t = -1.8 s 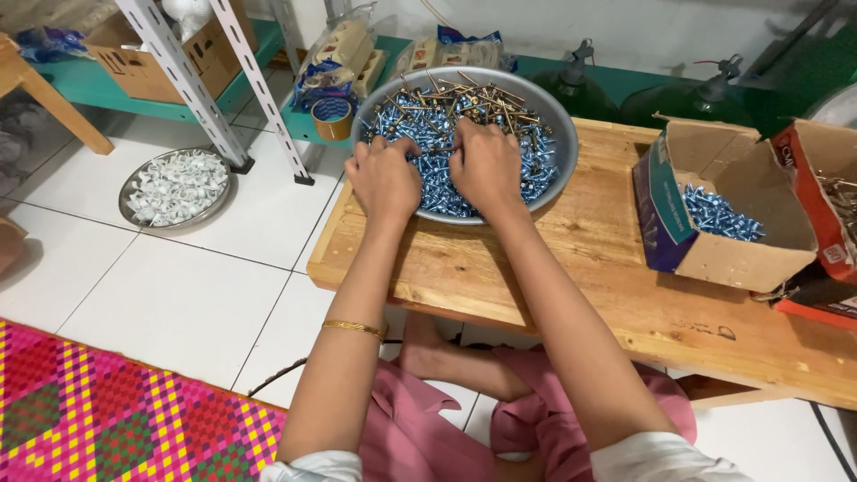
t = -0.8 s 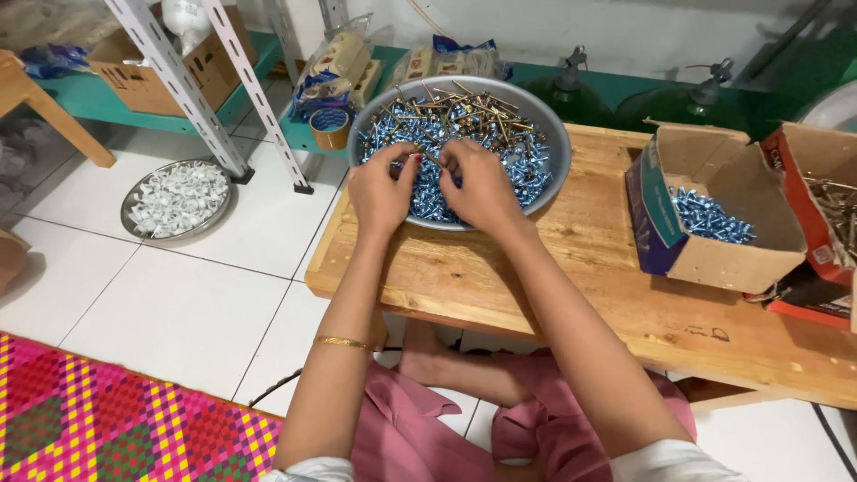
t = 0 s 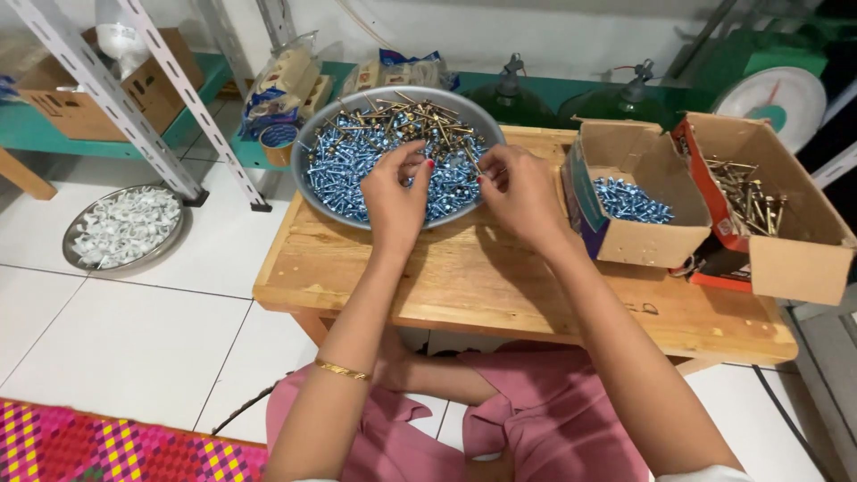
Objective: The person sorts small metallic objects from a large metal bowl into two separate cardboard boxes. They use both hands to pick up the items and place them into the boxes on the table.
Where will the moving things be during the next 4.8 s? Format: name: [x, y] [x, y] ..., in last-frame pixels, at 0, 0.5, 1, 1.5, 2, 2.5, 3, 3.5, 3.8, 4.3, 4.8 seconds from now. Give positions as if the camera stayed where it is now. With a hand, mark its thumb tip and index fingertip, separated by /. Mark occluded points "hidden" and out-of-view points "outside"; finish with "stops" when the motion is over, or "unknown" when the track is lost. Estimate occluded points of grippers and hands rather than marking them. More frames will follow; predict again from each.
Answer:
long brass screw: [474, 163] [636, 147] [791, 197] hidden hidden hidden hidden hidden hidden hidden hidden
short blue screw: [427, 153] [607, 158] [668, 188] hidden hidden hidden hidden hidden hidden hidden hidden
left hand: [427, 164]/[426, 144] [606, 171]/[610, 153] [664, 197]/[662, 188] [647, 194]/[641, 200] [659, 182]/[660, 184] [572, 179]/[578, 164] [450, 190]/[452, 179] [367, 192]/[363, 167] [371, 193]/[362, 176] [363, 190]/[366, 184] [370, 198]/[368, 190]
right hand: [485, 185]/[483, 172] [645, 183]/[648, 166] [816, 222]/[811, 215] [795, 230]/[795, 220] [798, 220]/[799, 214] [688, 178]/[686, 170] [492, 197]/[492, 191] [430, 175]/[429, 172] [394, 167]/[386, 159] [391, 167]/[377, 159] [398, 165]/[393, 157]

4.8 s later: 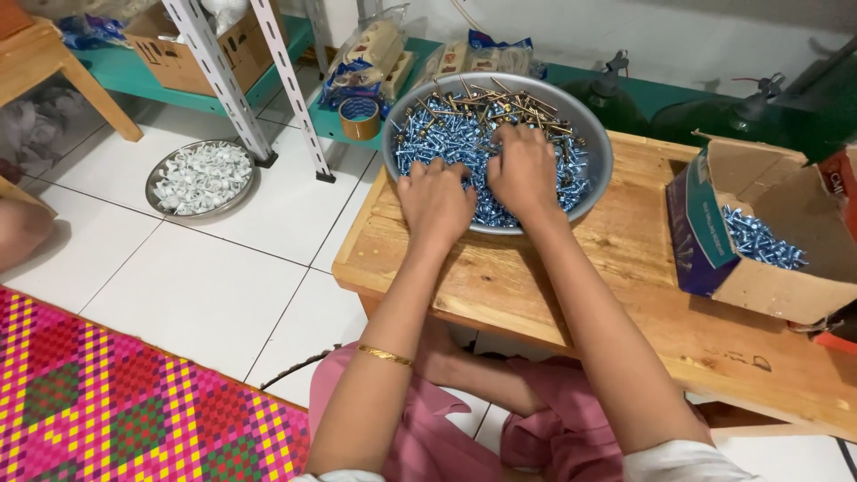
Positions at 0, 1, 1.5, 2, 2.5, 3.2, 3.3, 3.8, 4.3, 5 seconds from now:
long brass screw: hidden hidden [529, 164] [634, 181] outside hidden hidden hidden hidden hidden
short blue screw: hidden hidden [478, 166] [614, 177] [807, 202] hidden hidden hidden hidden hidden
left hand: [467, 190]/[464, 180] [469, 185]/[461, 175] [476, 176]/[473, 166] [613, 189]/[612, 177] [802, 217]/[801, 203] [796, 237]/[794, 233] [799, 243]/[791, 235] [854, 229]/[853, 229] [720, 184]/[719, 183] [484, 187]/[479, 176]
right hand: [501, 158]/[497, 148] [494, 168]/[486, 152] [533, 177]/[531, 166] [640, 199]/[635, 183] [856, 224]/outside outside outside outside [794, 204]/[801, 196] [568, 178]/[566, 169]

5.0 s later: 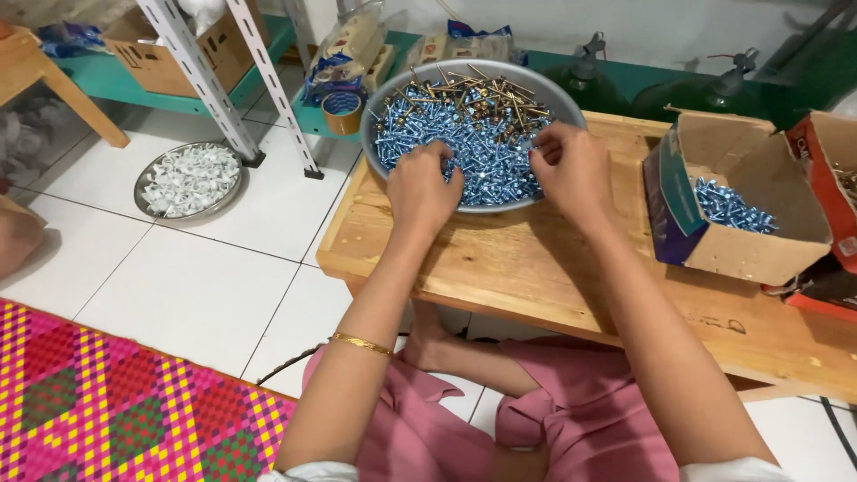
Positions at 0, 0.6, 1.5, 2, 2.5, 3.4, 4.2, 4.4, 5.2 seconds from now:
long brass screw: hidden hidden hidden hidden [500, 135] [654, 144] outside hidden hidden
short blue screw: hidden hidden hidden hidden [451, 168] [607, 152] [788, 173] hidden hidden
left hand: [454, 171]/[449, 160] [458, 178]/[458, 173] [454, 184]/[453, 181] [455, 183]/[453, 169] [452, 179]/[453, 169] [600, 168]/[601, 154] [774, 178]/[784, 168] [759, 192]/[764, 189] [768, 189]/[767, 192]
right hand: [535, 158]/[533, 149] [521, 154]/[501, 122] [547, 137]/[542, 113] [529, 128]/[519, 127] [499, 144]/[506, 138] [657, 142]/[662, 132] outside outside outside

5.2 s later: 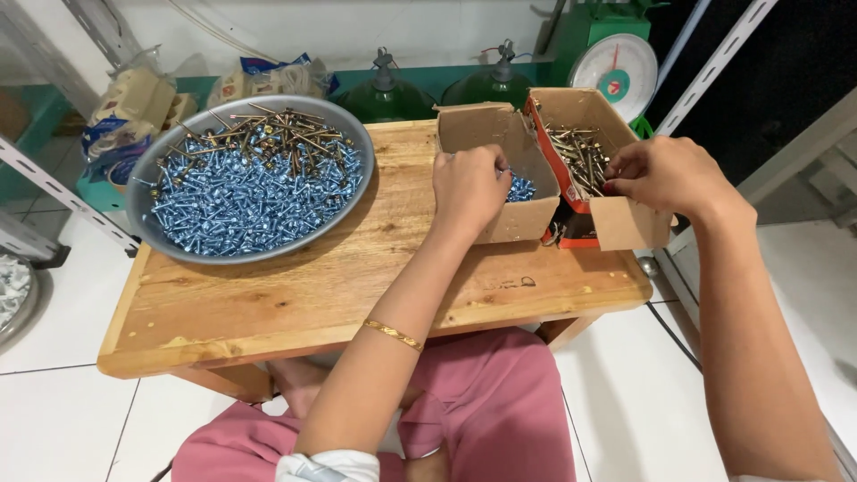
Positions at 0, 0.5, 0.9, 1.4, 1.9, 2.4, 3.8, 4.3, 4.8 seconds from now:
left hand: [500, 172]/[502, 174] [447, 169]/[455, 151] [348, 185]/[350, 172] [216, 214]/[213, 205] [205, 209]/[203, 193] [265, 196]/[268, 176] [236, 191]/[232, 178] [259, 222]/[254, 211] [270, 221]/[260, 217]
right hand: [622, 187]/[616, 179] [561, 147]/[559, 136] [453, 162]/[450, 154] [322, 191]/[318, 184] [306, 182]/[294, 178] [305, 178]/[291, 165] [316, 186]/[312, 174] [317, 222]/[310, 212] [317, 223]/[308, 213]

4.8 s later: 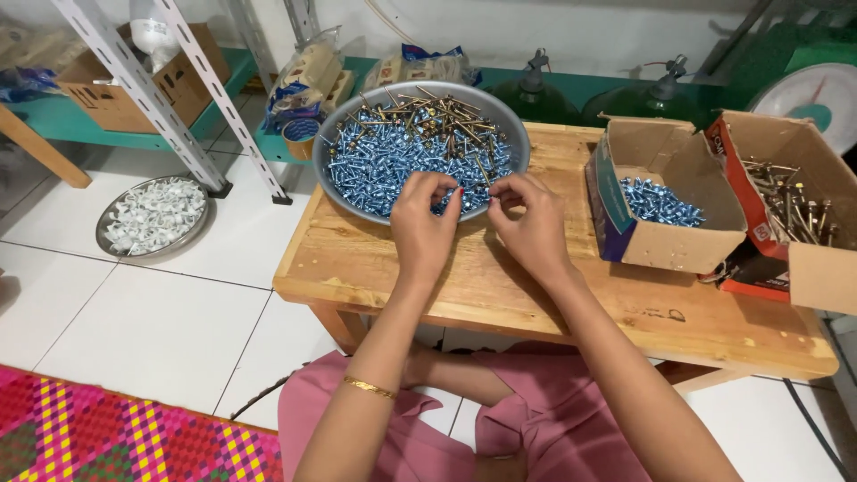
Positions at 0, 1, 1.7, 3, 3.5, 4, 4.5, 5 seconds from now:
long brass screw: [485, 179] [740, 161] hidden hidden hidden hidden hidden hidden
short blue screw: [458, 189] [680, 179] hidden hidden hidden hidden hidden hidden
left hand: [459, 193]/[454, 188] [674, 184]/[674, 178] [717, 199]/[703, 203] [519, 183]/[522, 169] [426, 196]/[429, 185] [415, 195]/[416, 187] [421, 188]/[419, 178] [426, 192]/[420, 188]
right hand: [495, 204]/[491, 193] [740, 204]/[744, 191] outside [658, 195]/[659, 188] [535, 198]/[532, 189] [476, 192]/[473, 184] [449, 164]/[447, 153] [451, 166]/[445, 154]

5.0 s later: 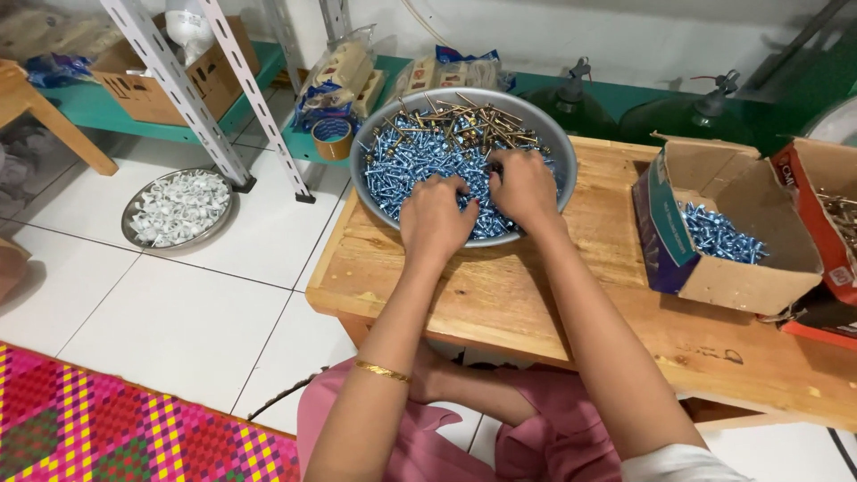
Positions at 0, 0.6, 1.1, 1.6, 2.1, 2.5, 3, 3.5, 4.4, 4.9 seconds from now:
long brass screw: hidden hidden hidden [487, 155] [488, 188] [510, 199] [611, 206] [849, 198] outside hidden
short blue screw: hidden hidden hidden hidden [462, 183] [475, 185] [597, 195] [782, 202] hidden hidden
left hand: [471, 205]/[464, 199] [471, 213]/[469, 207] [456, 206]/[469, 192] [458, 199]/[468, 187] [461, 189]/[467, 177] [474, 191]/[482, 178] [595, 205]/[595, 187] [779, 214]/[782, 195] [765, 233]/[764, 230] [783, 245]/[781, 242]
right hand: [497, 177]/[491, 164] [514, 156]/[509, 147] [517, 144]/[503, 130] [489, 166]/[487, 155] [493, 209]/[487, 200] [509, 215]/[508, 205] [609, 224]/[611, 212] [827, 227]/[837, 218] outside outside

